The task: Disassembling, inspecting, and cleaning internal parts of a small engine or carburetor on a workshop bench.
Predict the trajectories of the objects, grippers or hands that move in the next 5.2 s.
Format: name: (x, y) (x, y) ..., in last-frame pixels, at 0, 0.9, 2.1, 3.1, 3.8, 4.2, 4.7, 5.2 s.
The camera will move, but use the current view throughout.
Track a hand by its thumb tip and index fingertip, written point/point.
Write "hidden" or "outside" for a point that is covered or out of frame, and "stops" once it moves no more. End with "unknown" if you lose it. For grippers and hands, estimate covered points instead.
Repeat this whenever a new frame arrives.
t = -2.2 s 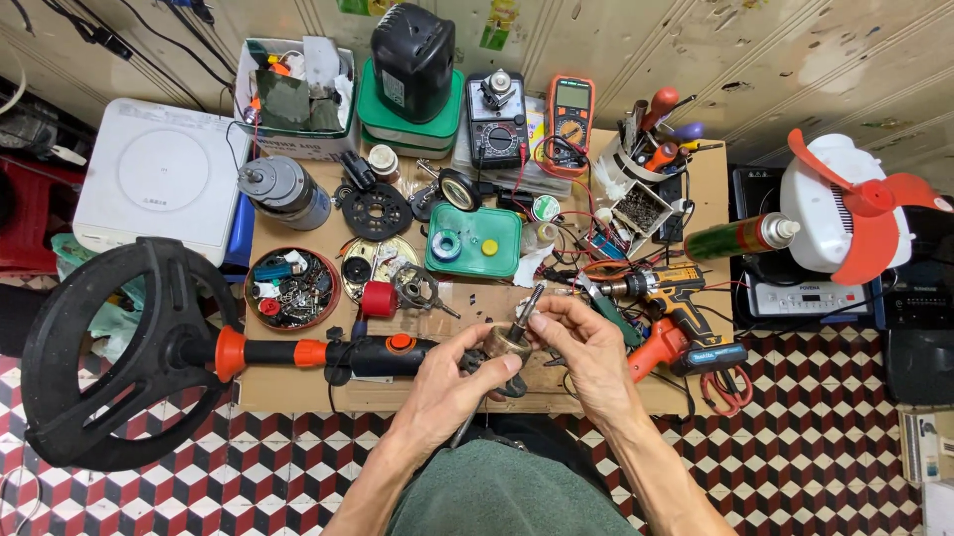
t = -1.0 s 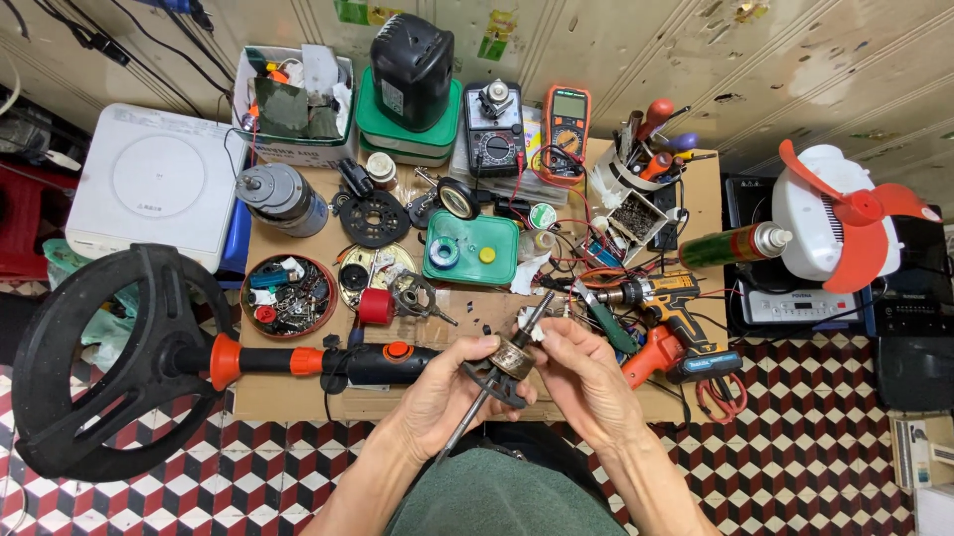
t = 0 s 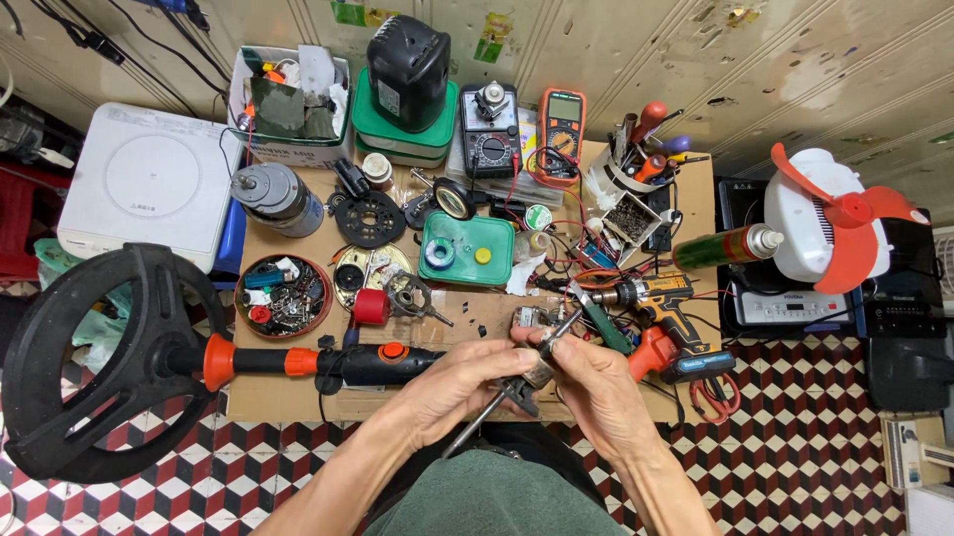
motor rotor with steel shaft and black fan disc: (532, 369) (544, 326) (563, 334) (553, 316) (555, 313) (548, 338) (544, 350) (537, 350)
small stained wad of white tissue: (549, 339) hidden (582, 299) hidden (566, 280) (564, 309) (560, 315) (546, 325)
left hand: (526, 351)/(541, 360) (486, 326)/(536, 369) (516, 387)/(533, 407) (521, 376)/(506, 378) (553, 384)/(540, 396) (552, 394)/(544, 379) (539, 400)/(534, 375) (531, 394)/(533, 374)
right hand: (561, 346)/(527, 340) (580, 302)/(555, 297) (600, 305)/(568, 294) (584, 292)/(555, 284) (578, 286)/(548, 287) (585, 298)/(546, 302) (578, 301)/(546, 308) (575, 323)/(547, 315)

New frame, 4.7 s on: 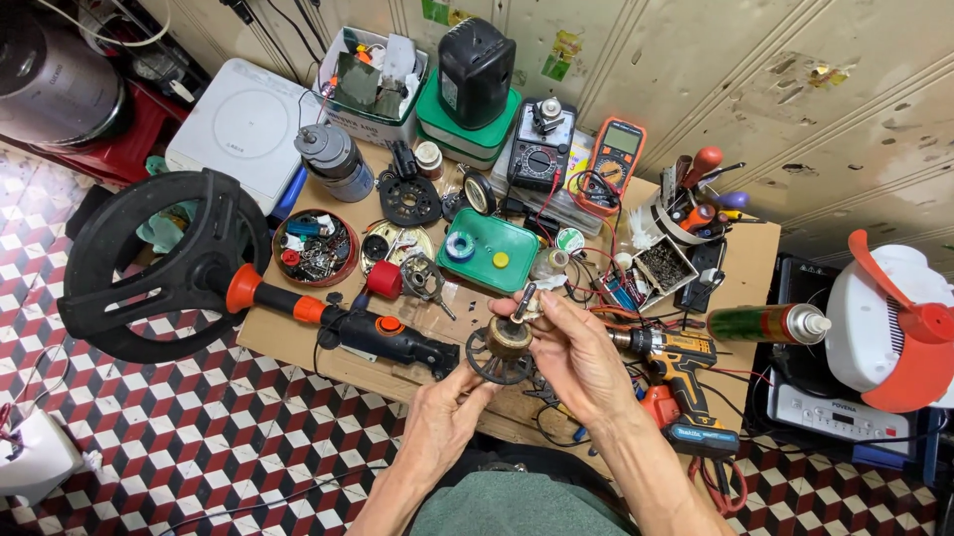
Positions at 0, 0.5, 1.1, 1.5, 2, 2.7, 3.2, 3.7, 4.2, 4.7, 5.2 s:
motor rotor with steel shaft and black fan disc: (507, 338) (501, 336) (516, 339) (520, 336) (520, 328) (500, 316) (470, 293) (458, 324) (459, 329) (465, 336) (475, 363)
small stained wad of white tissue: (528, 304) (512, 311) (535, 316) (550, 320) hidden hidden (502, 330) (510, 281) (492, 281) (476, 314) (499, 318)
left hand: (492, 389)/(495, 364) (486, 381)/(495, 364) (470, 386)/(473, 370) (463, 378)/(463, 362) (466, 366)/(461, 344) (447, 322)/(440, 299) (486, 313)/(483, 299) (480, 339)/(453, 306) (475, 346)/(438, 304) (488, 353)/(458, 311) (443, 347)/(485, 342)
right hand: (549, 295)/(517, 294) (539, 315)/(518, 302) (544, 324)/(536, 320) (561, 313)/(549, 320) (555, 311)/(548, 312) (537, 316)/(530, 320) (521, 323)/(510, 323) (523, 294)/(518, 275) (509, 288)/(510, 272) (495, 315)/(490, 296) (507, 318)/(507, 303)

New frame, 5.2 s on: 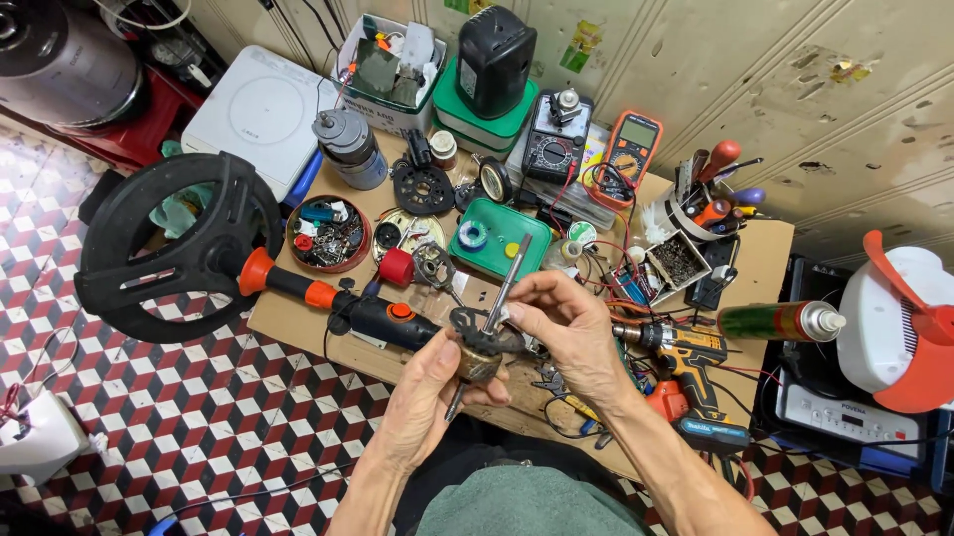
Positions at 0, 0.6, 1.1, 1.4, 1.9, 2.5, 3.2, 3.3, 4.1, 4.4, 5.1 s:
motor rotor with steel shaft and black fan disc: (479, 357) (482, 338) (329, 271) (316, 234) (333, 248) stops
small stained wad of white tissue: (504, 313) (506, 306) (548, 318) (525, 359) (455, 321) (466, 341) (482, 351) (481, 360) (511, 335) (519, 331) (547, 316)
metal tweezers: hidden hidden hidden hidden hidden hidden hidden hidden (647, 368) (667, 320) (589, 320)
left hand: (448, 340)/(489, 337) (452, 329)/(492, 327) (335, 282)/(317, 257) (320, 244)/(305, 217) (415, 304)/(429, 293) (459, 329)/(465, 336) (475, 357)/(475, 340) (475, 363)/(474, 348) (495, 336)/(495, 339) (500, 325)/(503, 330) (542, 326)/(539, 307)
right hand: (512, 313)/(512, 298) (518, 310)/(505, 297) (560, 322)/(561, 308) (537, 366)/(542, 353) (466, 325)/(478, 315) (475, 355)/(474, 347) (593, 348)/(597, 348) (592, 349)/(595, 338) (653, 356)/(655, 355) (702, 300)/(691, 301) (561, 322)/(558, 324)

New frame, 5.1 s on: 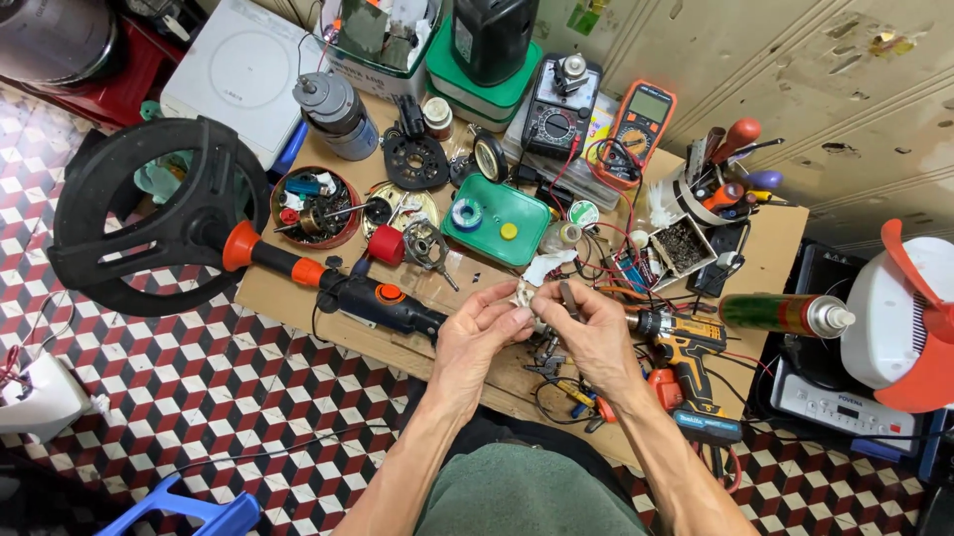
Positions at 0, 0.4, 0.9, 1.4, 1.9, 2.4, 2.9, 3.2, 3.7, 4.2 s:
small stained wad of white tissue: (525, 296) (527, 296) (530, 304) (545, 293) (551, 289) (540, 271) (554, 267) (555, 269) (576, 263) (582, 260)
metal tweezers: (569, 302) (587, 288) (580, 290) (592, 294) (605, 303) (621, 314) (575, 303) (579, 298) (593, 291) (601, 282)
left hand: (517, 309)/(517, 286) (503, 297)/(511, 284) (516, 304)/(529, 291) (529, 307)/(532, 296) (536, 290)/(541, 280) (526, 279)/(533, 264) (546, 271)/(548, 258) (538, 268)/(544, 263) (562, 265)/(562, 260) (565, 253)/(570, 250)
right hand: (539, 303)/(537, 305) (560, 292)/(556, 291) (548, 299)/(546, 287) (562, 293)/(563, 277) (573, 316)/(563, 287) (673, 317)/(637, 310) (576, 337)/(589, 308) (584, 323)/(587, 298) (600, 316)/(598, 298) (611, 295)/(606, 295)

